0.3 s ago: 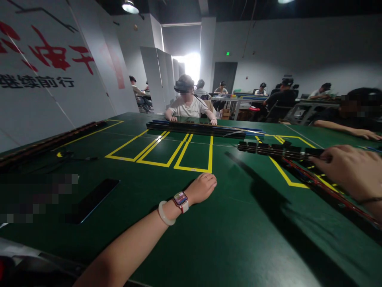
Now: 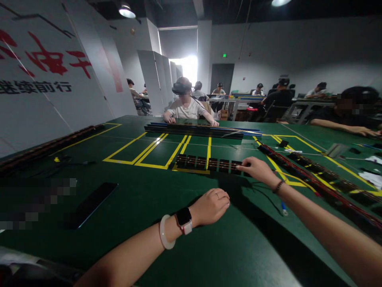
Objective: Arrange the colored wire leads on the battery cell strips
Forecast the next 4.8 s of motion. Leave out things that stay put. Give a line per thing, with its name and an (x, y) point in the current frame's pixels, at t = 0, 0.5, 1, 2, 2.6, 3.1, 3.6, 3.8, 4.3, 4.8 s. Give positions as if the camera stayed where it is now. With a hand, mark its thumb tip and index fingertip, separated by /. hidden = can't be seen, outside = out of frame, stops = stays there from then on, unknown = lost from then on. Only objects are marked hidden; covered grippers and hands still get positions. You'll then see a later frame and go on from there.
black battery cell strip with colored wire leads: (210, 165) (164, 171) (170, 175) (171, 177) (169, 176) stops
left hand: (228, 207)/(230, 207) (227, 216)/(224, 214) (172, 188)/(170, 180) (214, 197)/(208, 204) (218, 196)/(218, 205) (216, 198)/(214, 203) (215, 196)/(215, 198) (215, 194)/(215, 200) (214, 193)/(219, 195) (210, 191)/(216, 201)
right hand: (237, 167)/(244, 170) (183, 177)/(189, 179) (222, 175)/(221, 173) (217, 198)/(219, 196) (215, 194)/(214, 199) (215, 199)/(211, 199) (220, 191)/(221, 193) (220, 184)/(227, 187) (220, 186)/(219, 183) (218, 197)/(209, 193)

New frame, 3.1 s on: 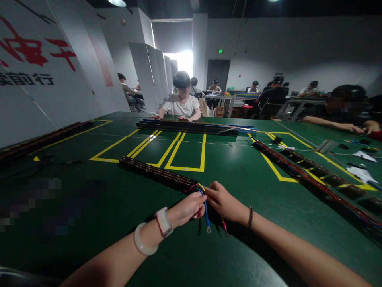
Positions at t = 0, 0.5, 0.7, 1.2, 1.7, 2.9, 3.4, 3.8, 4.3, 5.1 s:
left hand: (208, 196)/(207, 202) (208, 194)/(208, 197) (208, 193)/(207, 198) (206, 191)/(212, 193) (203, 189)/(208, 199) (207, 193)/(206, 199) (203, 196)/(200, 198) (195, 184)/(193, 176) (199, 189)/(205, 178) (207, 197)/(203, 200)
right hand: (207, 198)/(203, 197) (213, 189)/(214, 191) (213, 182)/(220, 185) (213, 184)/(213, 180) (210, 195)/(202, 191) (216, 184)/(216, 184) (216, 181)/(216, 181) (217, 182)/(216, 182) (216, 182)/(215, 182) (208, 197)/(211, 194)

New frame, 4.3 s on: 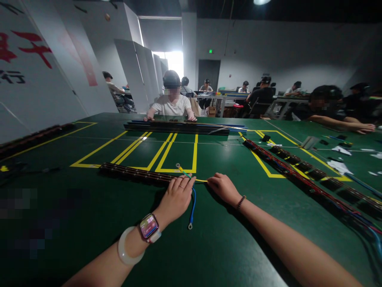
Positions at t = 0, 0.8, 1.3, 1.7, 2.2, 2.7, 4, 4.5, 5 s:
left hand: (191, 192)/(196, 180) (199, 200)/(195, 203) (202, 198)/(203, 195) (199, 194)/(199, 201) (201, 196)/(199, 203) (200, 196)/(201, 199) (198, 205)/(197, 204) (200, 197)/(202, 199) (196, 199)/(195, 201)
right hand: (208, 183)/(207, 183) (200, 199)/(203, 195) (199, 191)/(198, 194) (198, 196)/(195, 195) (204, 183)/(209, 185) (204, 192)/(201, 187) (180, 180)/(181, 180) (206, 183)/(205, 180) (207, 180)/(209, 179)

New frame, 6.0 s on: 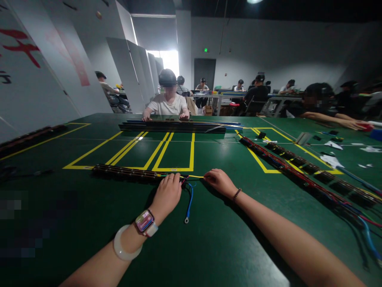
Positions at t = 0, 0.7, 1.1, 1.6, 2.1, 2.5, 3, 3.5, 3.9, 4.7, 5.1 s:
left hand: (182, 184)/(181, 175) (190, 192)/(194, 185) (191, 194)/(191, 196) (195, 193)/(195, 197) (195, 189)/(198, 193) (195, 189)/(194, 195) (196, 187)/(196, 192) (199, 183)/(202, 184) (200, 182)/(204, 187) (201, 183)/(200, 192) (201, 184)/(200, 193)
right hand: (205, 179)/(205, 179) (205, 179)/(204, 179) (202, 185)/(203, 184) (197, 196)/(199, 194) (193, 198)/(193, 197) (192, 199)/(193, 199) (197, 199)/(206, 202) (199, 193)/(205, 197) (201, 191)/(203, 194) (200, 194)/(198, 188) (201, 195)/(201, 193)

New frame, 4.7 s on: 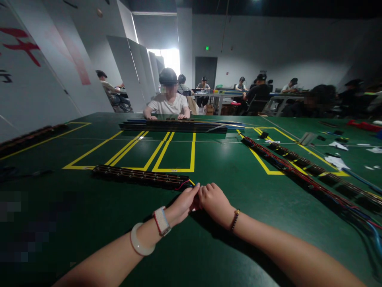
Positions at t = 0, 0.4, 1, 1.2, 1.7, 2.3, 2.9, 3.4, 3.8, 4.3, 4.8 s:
left hand: (202, 185)/(201, 194) (202, 186)/(201, 196) (202, 186)/(200, 193) (203, 187)/(201, 194) (202, 185)/(203, 193) (203, 188)/(203, 196) (203, 187)/(204, 194) (202, 187)/(200, 192) (199, 186)/(202, 193) (203, 195)/(203, 194) (204, 195)/(205, 195)
right hand: (201, 196)/(199, 190) (202, 198)/(202, 196) (202, 206)/(204, 200) (204, 203)/(205, 202) (211, 184)/(216, 190) (212, 173)/(217, 174) (209, 198)/(203, 194) (206, 202)/(197, 198) (206, 193)/(199, 191) (186, 173)/(186, 174) (187, 173)/(186, 168)

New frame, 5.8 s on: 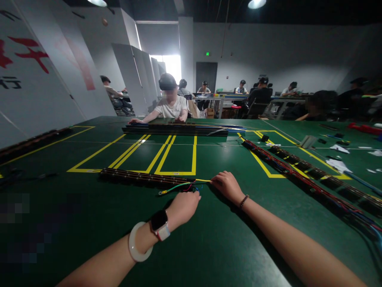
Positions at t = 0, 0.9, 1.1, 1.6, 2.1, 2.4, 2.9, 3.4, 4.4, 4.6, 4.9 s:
left hand: (203, 198)/(198, 203) (187, 189)/(190, 182) (187, 189)/(191, 180) (206, 201)/(209, 194) (201, 197)/(201, 199) (202, 196)/(204, 197) (206, 191)/(209, 195) (204, 190)/(205, 197) (204, 192)/(205, 198) stops
right hand: (210, 183)/(212, 182) (211, 183)/(212, 183) (211, 183)/(212, 183) (211, 183)/(211, 183) (203, 191)/(210, 193) (202, 196)/(208, 195) (204, 194)/(206, 195) (205, 203)/(204, 198) (207, 209)/(212, 208) (207, 209)/(212, 211) (207, 212)/(213, 212)

